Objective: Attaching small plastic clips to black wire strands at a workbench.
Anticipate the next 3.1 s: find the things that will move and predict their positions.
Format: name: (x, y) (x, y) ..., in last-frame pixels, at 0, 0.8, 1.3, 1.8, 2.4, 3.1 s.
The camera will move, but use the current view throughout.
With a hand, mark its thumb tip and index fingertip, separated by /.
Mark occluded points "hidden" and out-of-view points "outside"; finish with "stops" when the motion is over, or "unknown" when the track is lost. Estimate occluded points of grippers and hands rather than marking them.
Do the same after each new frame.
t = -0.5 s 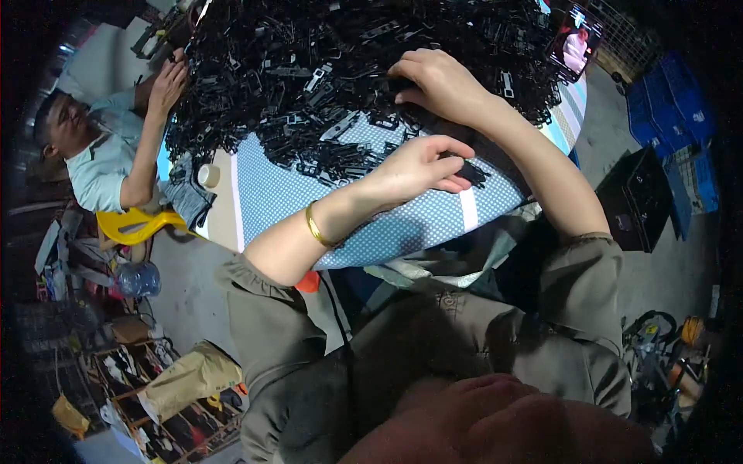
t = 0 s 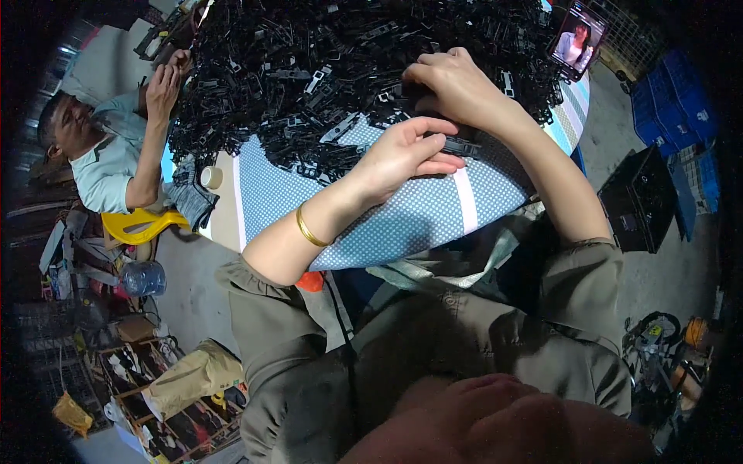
stack of black plastic clips: (457, 146) (448, 133) (466, 170) (438, 124) (429, 125) (499, 213)
left hand: (441, 138)/(453, 133) (427, 125)/(441, 121) (459, 158)/(466, 156) (416, 118)/(429, 110) (437, 133)/(434, 108) (356, 122)/(343, 114)
right hand: (428, 96)/(413, 78) (438, 84)/(440, 73) (429, 92)/(424, 81) (463, 124)/(459, 110) (458, 136)/(449, 114) (508, 223)/(501, 199)

